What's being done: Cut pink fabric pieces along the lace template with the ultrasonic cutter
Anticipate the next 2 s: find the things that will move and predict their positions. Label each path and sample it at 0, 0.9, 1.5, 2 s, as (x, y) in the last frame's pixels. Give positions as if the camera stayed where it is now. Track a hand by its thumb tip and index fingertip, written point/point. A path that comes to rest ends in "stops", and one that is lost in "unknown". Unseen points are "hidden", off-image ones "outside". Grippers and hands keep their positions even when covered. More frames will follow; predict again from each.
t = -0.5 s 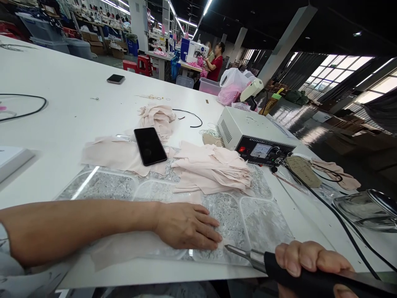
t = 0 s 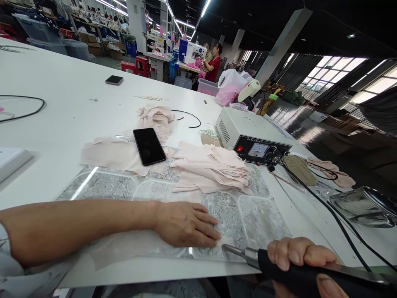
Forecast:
black ultrasonic cutter with metal tip: (311, 275) (327, 284) (355, 277) (338, 267)
left hand: (203, 247)/(213, 252) (204, 231)/(211, 233) (203, 233)/(218, 233) (206, 233)/(229, 241)

